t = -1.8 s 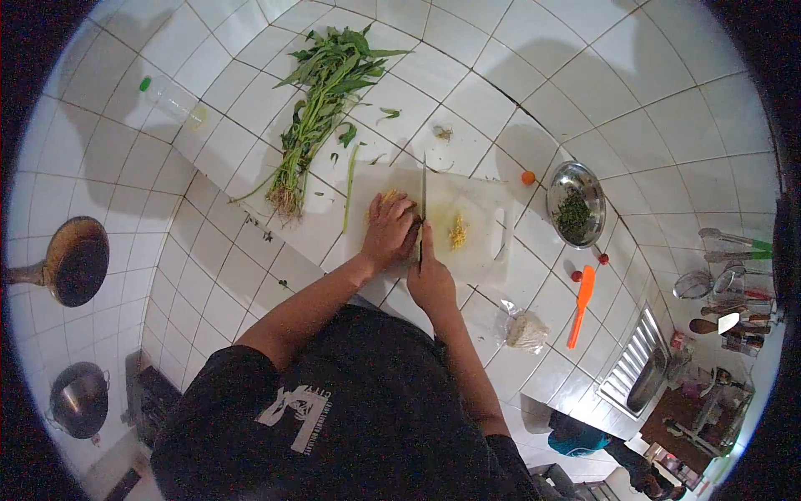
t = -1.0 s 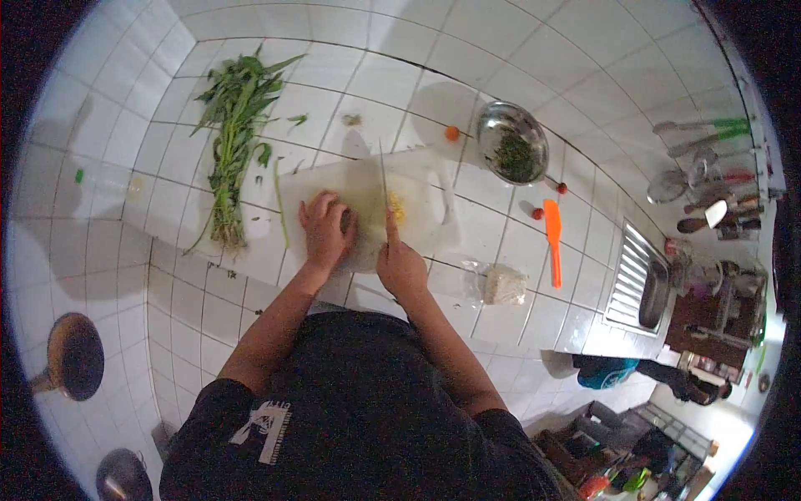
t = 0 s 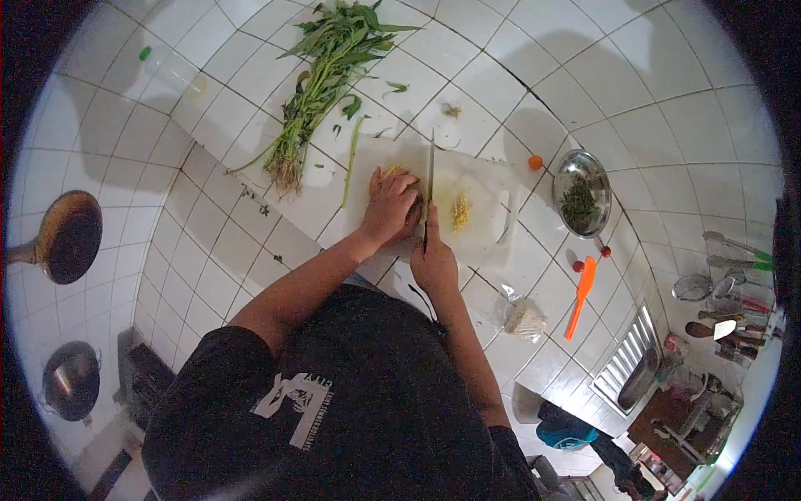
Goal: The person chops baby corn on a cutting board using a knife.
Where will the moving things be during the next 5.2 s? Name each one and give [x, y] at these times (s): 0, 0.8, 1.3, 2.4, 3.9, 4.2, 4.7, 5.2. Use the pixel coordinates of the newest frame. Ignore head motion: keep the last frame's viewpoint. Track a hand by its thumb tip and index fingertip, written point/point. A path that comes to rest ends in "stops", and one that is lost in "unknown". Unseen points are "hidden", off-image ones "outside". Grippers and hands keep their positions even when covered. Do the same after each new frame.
black-handled kitchen knife: [429, 190] [429, 189] [427, 193] [426, 192] [441, 198] stops
baby corn strip: hidden hidden hidden hidden hidden hidden [399, 184] [428, 212]
left hand: [416, 206]/[413, 194] [415, 207]/[414, 191] [416, 207]/[416, 192] [410, 210]/[411, 196] [388, 191]/[385, 182] [387, 193]/[385, 185] [396, 196]/[398, 186] [422, 213]/[423, 206]
right hand: [418, 243]/[438, 202] [416, 243]/[437, 202] [417, 246]/[435, 204] [416, 247]/[436, 206] [428, 249]/[446, 214] [427, 248]/[443, 210] [428, 249]/[447, 211] [430, 254]/[450, 217]

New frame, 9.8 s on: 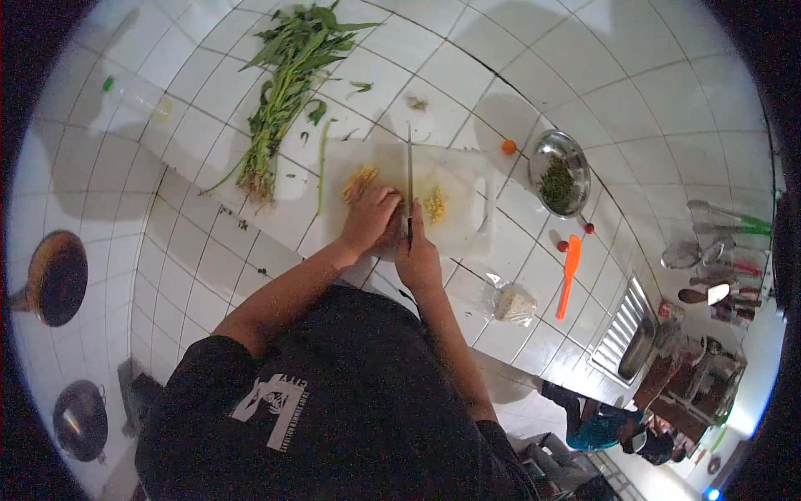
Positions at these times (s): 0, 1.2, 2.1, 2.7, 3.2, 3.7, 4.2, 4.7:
right hand: [404, 238]/[423, 200] [405, 246]/[419, 204] [399, 241]/[413, 200] [403, 251]/[417, 206] [405, 253]/[416, 205] [397, 247]/[412, 203] [406, 254]/[417, 208] [405, 265]/[414, 216]

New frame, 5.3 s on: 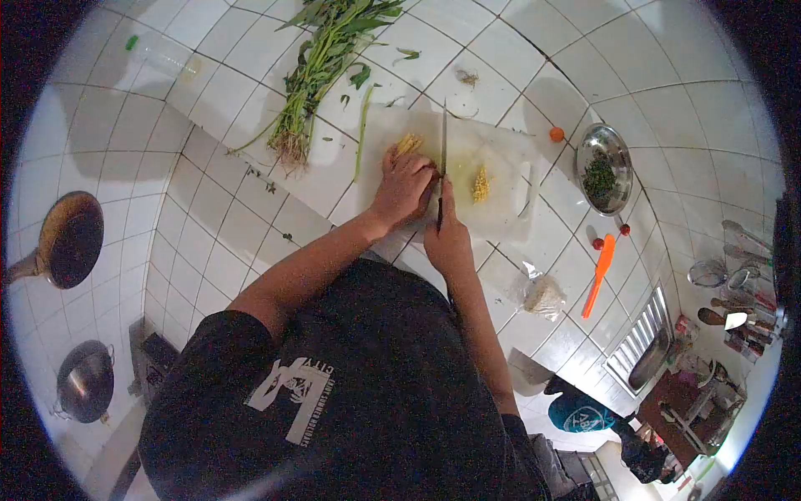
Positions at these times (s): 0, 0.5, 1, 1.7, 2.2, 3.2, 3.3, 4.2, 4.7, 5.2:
black-handled kitchen knife: [443, 165] [441, 167] [479, 177] [451, 182] [447, 176] [443, 177] [441, 177] [452, 179] [440, 175] [473, 188]
right hand: [435, 225]/[451, 176] [433, 228]/[451, 178] [457, 236]/[486, 195] [444, 245]/[462, 197] [443, 237]/[458, 189] [436, 237]/[454, 189] [434, 236]/[454, 188] [442, 234]/[463, 192] [432, 232]/[451, 190] [458, 233]/[484, 205]

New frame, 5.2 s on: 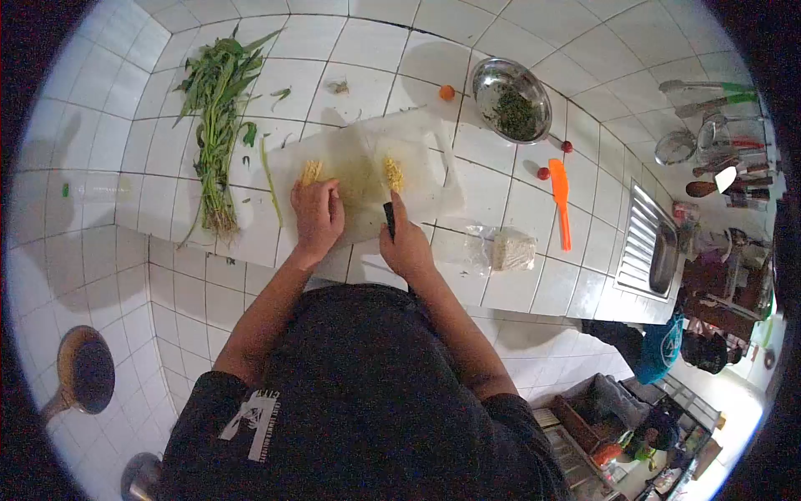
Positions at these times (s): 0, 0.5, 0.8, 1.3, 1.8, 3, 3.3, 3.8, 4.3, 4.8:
black-handled kitchen knife: [382, 183] [376, 183] [361, 178] [353, 179] [371, 190] [366, 192] [370, 192] [381, 193] [372, 192] [370, 189]
baby corn strip: hidden hidden hidden hidden hidden [296, 179] [301, 178] [355, 192] [365, 190] [364, 189]
left hand: [341, 196]/[336, 191] [360, 210]/[363, 187] [369, 212]/[366, 188] [382, 205]/[375, 182] [313, 184]/[303, 174] [297, 184]/[292, 180] [300, 183]/[296, 178] [353, 202]/[346, 188] [361, 198]/[358, 189] [361, 198]/[357, 188]
right hand: [386, 229]/[399, 192] [380, 229]/[391, 204] [384, 235]/[391, 204] [381, 240]/[388, 209] [381, 242]/[389, 219] [382, 241]/[384, 220] [388, 246]/[389, 224] [396, 246]/[399, 226] [390, 233]/[393, 224] [384, 231]/[388, 227]

